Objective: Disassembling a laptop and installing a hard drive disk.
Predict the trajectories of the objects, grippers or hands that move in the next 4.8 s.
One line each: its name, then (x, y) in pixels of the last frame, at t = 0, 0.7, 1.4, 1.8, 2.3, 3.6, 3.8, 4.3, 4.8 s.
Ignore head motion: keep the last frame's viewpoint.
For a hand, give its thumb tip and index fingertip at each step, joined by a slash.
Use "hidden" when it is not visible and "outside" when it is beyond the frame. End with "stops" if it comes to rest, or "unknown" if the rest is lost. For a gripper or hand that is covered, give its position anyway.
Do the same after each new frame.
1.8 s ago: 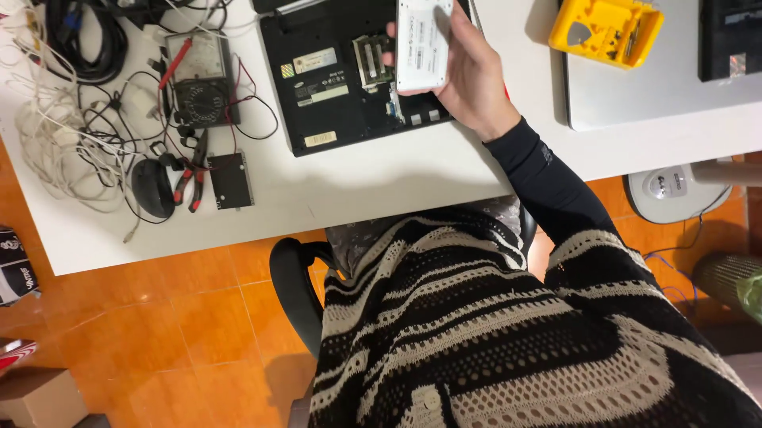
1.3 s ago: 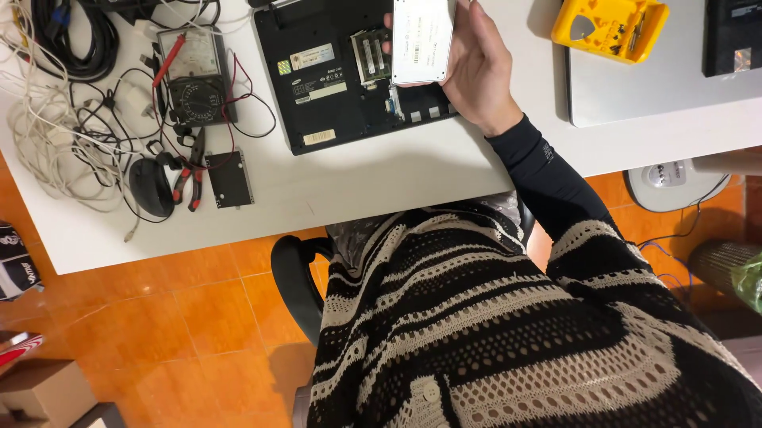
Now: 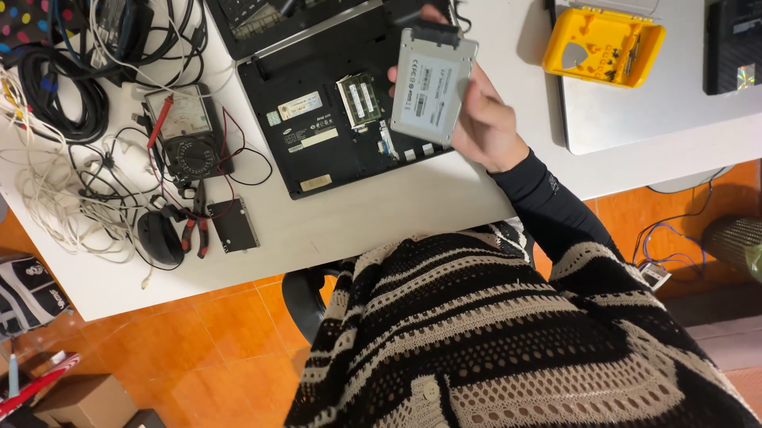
silver Transcend SSD with black connector: (431, 86) (424, 115) (392, 129) (385, 145) (396, 158) (397, 148) (394, 148) (384, 135) (271, 211)
left hand: (332, 224)/(294, 189) (414, 163)/(394, 144) (362, 163)/(346, 139) (329, 167)/(374, 152) (343, 169)/(394, 142) (407, 185)/(346, 167) (403, 181)/(340, 160) (390, 170)/(331, 142) (299, 223)/(245, 217)
right hand: (477, 87)/(433, 23) (440, 139)/(429, 55) (432, 109)/(409, 90) (424, 120)/(404, 107) (433, 127)/(417, 122) (436, 145)/(419, 99) (431, 140)/(413, 100) (419, 131)/(402, 115) (396, 152)/(377, 130)

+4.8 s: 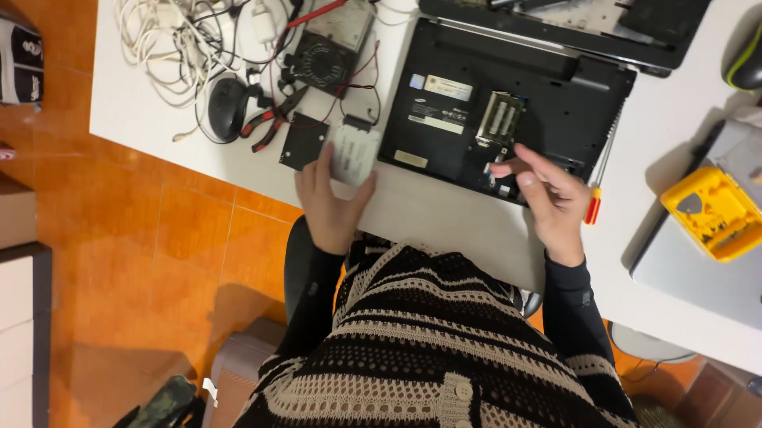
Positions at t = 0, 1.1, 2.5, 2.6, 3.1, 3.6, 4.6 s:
long screwdriver with red and yellow handle: (599, 178) (599, 178) (599, 178) (599, 178) (599, 178) (599, 178) (620, 168)
left hand: (376, 180)/(336, 144) (360, 139)/(336, 121) (408, 138)/(407, 110) (408, 142)/(407, 114) (414, 156)/(412, 133) (426, 167)/(430, 147) (439, 177)/(442, 152)
right hand: (518, 175)/(515, 146) (519, 165)/(511, 144) (576, 201)/(594, 180) (575, 205)/(591, 186) (597, 223)/(621, 205) (584, 228)/(608, 220) (607, 204)/(620, 201)

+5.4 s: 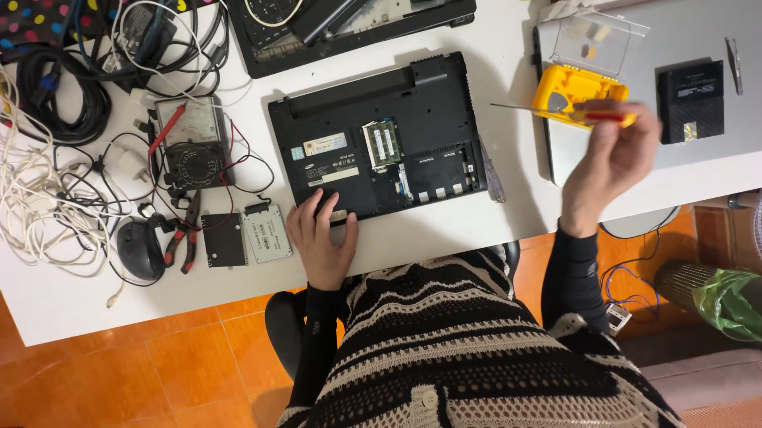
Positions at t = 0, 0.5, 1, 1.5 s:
long screwdriver with red and yellow handle: (569, 114) (563, 90) (556, 63) (549, 33)
left hand: (352, 216)/(336, 197) (421, 132)/(405, 90) (458, 120)/(426, 55) (454, 127)/(421, 62)

